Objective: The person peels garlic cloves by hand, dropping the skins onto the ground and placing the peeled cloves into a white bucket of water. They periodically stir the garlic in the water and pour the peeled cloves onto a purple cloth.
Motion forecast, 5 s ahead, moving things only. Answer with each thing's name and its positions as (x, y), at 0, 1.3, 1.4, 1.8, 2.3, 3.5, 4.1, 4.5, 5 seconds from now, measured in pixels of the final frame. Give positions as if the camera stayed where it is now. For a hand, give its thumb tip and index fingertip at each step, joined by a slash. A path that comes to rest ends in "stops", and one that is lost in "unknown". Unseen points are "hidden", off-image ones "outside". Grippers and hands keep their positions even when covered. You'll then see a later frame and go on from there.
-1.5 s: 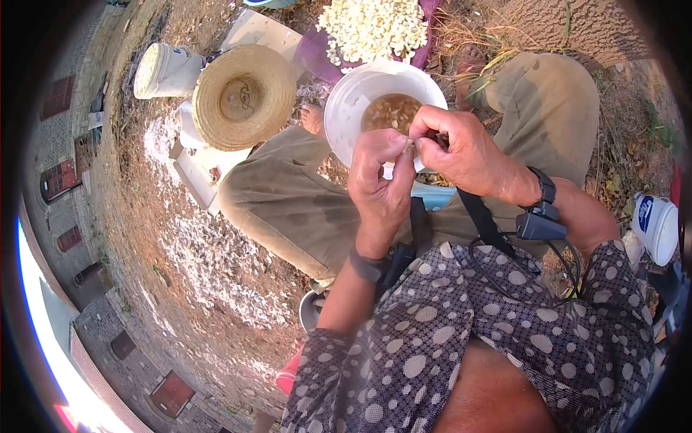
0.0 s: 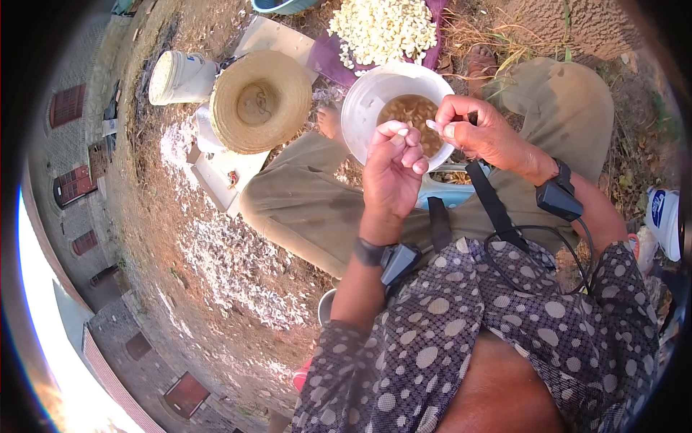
garlic clove: (402, 132) (450, 130) (451, 131) (442, 121) (410, 114) hidden hidden hidden hidden
small dark-handled knife: (471, 117) (479, 119) (476, 120) (474, 120) (471, 121) (506, 96) (500, 89) (494, 95) (495, 87)
left hand: (399, 139)/(401, 127) (450, 136)/(445, 124) (450, 136)/(444, 124) (442, 126)/(439, 116) (410, 121)/(410, 109) (403, 132)/(403, 131) (429, 161)/(428, 159) (427, 137)/(422, 124) (435, 128)/(439, 131)
right hand: (447, 129)/(445, 136) (465, 128)/(466, 131) (464, 127)/(466, 130) (459, 116)/(459, 117) (460, 121)/(462, 119) (489, 90)/(492, 90) (483, 91)/(481, 81) (478, 97)/(474, 90) (478, 85)/(477, 81)

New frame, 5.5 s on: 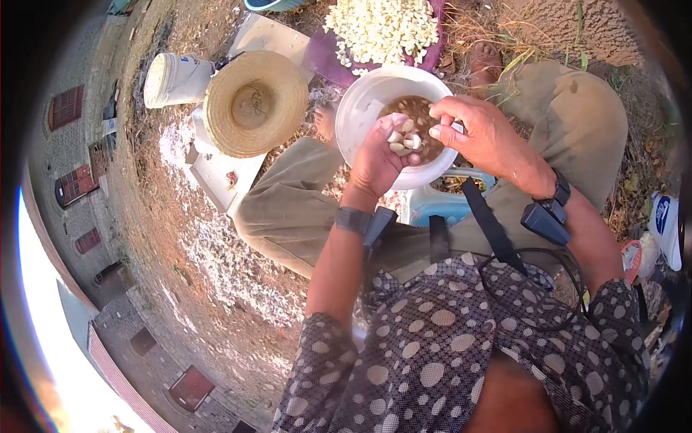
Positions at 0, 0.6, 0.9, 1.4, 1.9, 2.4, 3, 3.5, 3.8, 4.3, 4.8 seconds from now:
handful of garlic cloves: (404, 139) (386, 147) (387, 152) (385, 144) (385, 150) (387, 153) (396, 156) (398, 157) (384, 150) (383, 146) (381, 145)
left hand: (385, 121)/(402, 119) (346, 140)/(385, 125) (355, 135)/(388, 125) (375, 133)/(385, 116) (363, 134)/(385, 111) (356, 127)/(393, 115) (351, 128)/(406, 120) (358, 126)/(406, 117) (343, 128)/(387, 111) (349, 127)/(388, 106) (350, 125)/(383, 107)
right hand: (440, 130)/(442, 117) (402, 134)/(392, 111) (392, 148)/(386, 126) (400, 112)/(400, 101) (399, 142)/(386, 128) (393, 119)/(397, 113) (398, 142)/(397, 139) (402, 120)/(406, 116) (401, 151)/(403, 144) (405, 148)/(405, 138) (413, 109)/(416, 107)

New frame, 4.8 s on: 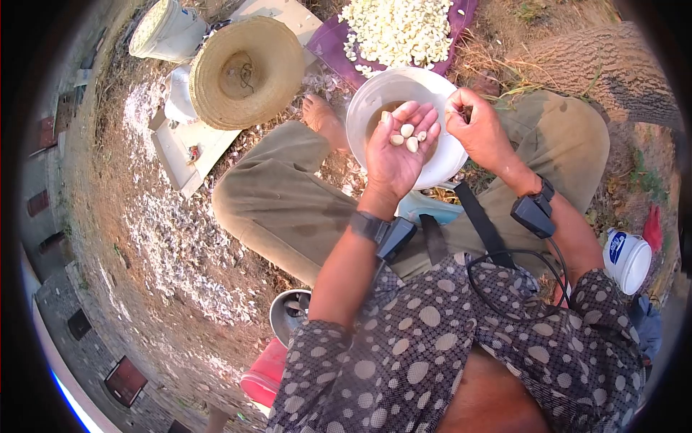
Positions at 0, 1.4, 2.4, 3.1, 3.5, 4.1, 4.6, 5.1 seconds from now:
handful of garlic cloves: (408, 137) (454, 143) (440, 140) (459, 149) (440, 132) hidden hidden hidden
garlic clove: hidden hidden hidden hidden hidden hidden (503, 124) (496, 161)
small dark-handled knife: (465, 113) hidden hidden hidden hidden hidden (509, 147) (507, 175)
left hand: (384, 110)/(417, 103) (431, 115)/(462, 102) (435, 121)/(444, 108) (458, 129)/(468, 128) (426, 114)/(444, 122) (423, 17)/(401, 15) (506, 138)/(496, 119) (489, 147)/(484, 151)
right hand: (448, 113)/(451, 112) (472, 158)/(470, 143) (464, 154)/(461, 141) (477, 133)/(485, 136) (481, 152)/(485, 155) (497, 140)/(497, 135) (510, 121)/(508, 124) (507, 153)/(500, 155)

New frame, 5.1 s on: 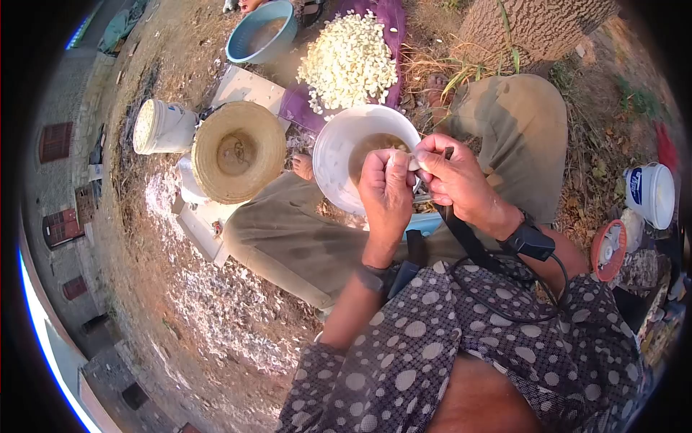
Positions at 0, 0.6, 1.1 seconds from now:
garlic clove: (413, 163) (427, 167) (410, 167)
small dark-handled knife: (430, 171) (445, 175) (439, 185)
left hand: (397, 156)/(401, 159) (417, 166)/(416, 168) (399, 163)/(398, 166)
right hand: (420, 152)/(417, 156) (436, 157)/(430, 160) (422, 174)/(424, 162)

